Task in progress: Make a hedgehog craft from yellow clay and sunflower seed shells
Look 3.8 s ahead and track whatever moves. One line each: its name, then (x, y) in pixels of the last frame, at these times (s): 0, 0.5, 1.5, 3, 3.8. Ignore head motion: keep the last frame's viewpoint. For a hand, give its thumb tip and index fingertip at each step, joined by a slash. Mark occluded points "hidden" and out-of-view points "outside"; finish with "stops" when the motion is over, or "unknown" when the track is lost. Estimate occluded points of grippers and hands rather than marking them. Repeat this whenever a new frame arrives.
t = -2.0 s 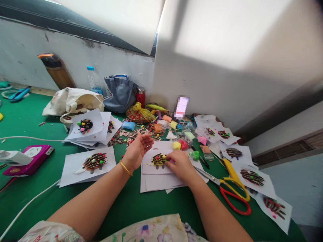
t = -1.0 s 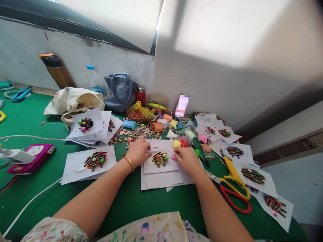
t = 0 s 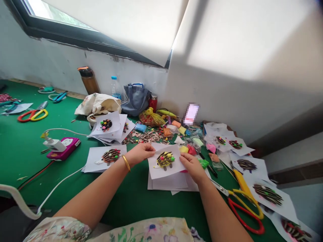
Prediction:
paper card with yellow clay hedgehog: (165, 161) (141, 148) (111, 146) (113, 145) (113, 145)
black pen: (210, 168) (210, 168) (210, 168) hidden (204, 153)
small blank white paper sheet: (169, 179) hidden hidden (174, 168) (174, 162)
left hand: (158, 154)/(156, 155) (173, 172)/(179, 168) (174, 170)/(181, 169) (170, 160)/(170, 156) (165, 171)/(168, 157)
right hand: (179, 157)/(175, 156) (154, 148)/(155, 151) (127, 141)/(123, 139) (210, 158)/(205, 158) (211, 154)/(201, 147)

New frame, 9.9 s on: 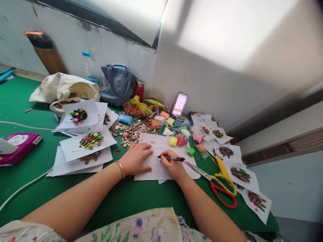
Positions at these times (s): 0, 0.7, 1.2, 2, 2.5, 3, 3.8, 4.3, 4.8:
black pen: (171, 158) (171, 157) (178, 157) (176, 161) (176, 161) (184, 157) (172, 162) (171, 161) (177, 158)
right hand: (162, 157)/(160, 157) (163, 155)/(161, 155) (172, 155)/(170, 156) (166, 161)/(164, 161) (166, 160)/(165, 162) (175, 156)/(175, 159) (163, 159)/(160, 158) (163, 160)/(159, 159) (168, 155)/(165, 154)

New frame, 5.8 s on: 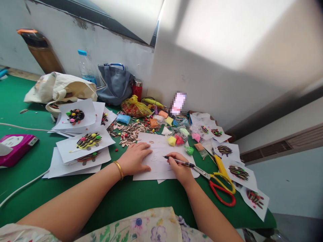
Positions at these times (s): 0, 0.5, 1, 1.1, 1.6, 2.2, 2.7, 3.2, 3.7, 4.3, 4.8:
black pen: (179, 161) (169, 164) (169, 162) (172, 162) (180, 162) (169, 164) (187, 158) (178, 165) stops
right hand: (170, 158)/(167, 157) (161, 162)/(157, 161) (161, 161)/(157, 161) (163, 159)/(160, 159) (170, 158)/(167, 158) (160, 163)/(157, 162) (176, 154)/(174, 154) (168, 162)/(166, 163) stops

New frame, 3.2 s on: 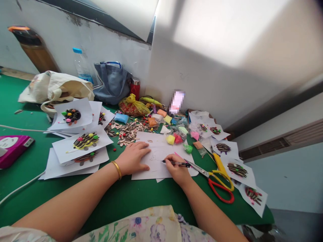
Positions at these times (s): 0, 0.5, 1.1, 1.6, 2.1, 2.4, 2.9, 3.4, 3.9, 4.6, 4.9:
black pen: (177, 163) (175, 163) (176, 163) (177, 162) (179, 162) (181, 161) (180, 161) (181, 160) stops
right hand: (167, 161)/(165, 162) (166, 160)/(164, 162) (167, 161)/(164, 164) (168, 160)/(166, 163) (171, 159)/(168, 162) (172, 158)/(170, 161) (172, 159)/(169, 162) (172, 159)/(170, 162) (172, 158)/(170, 160) (172, 159)/(170, 162) (174, 155)/(172, 156)

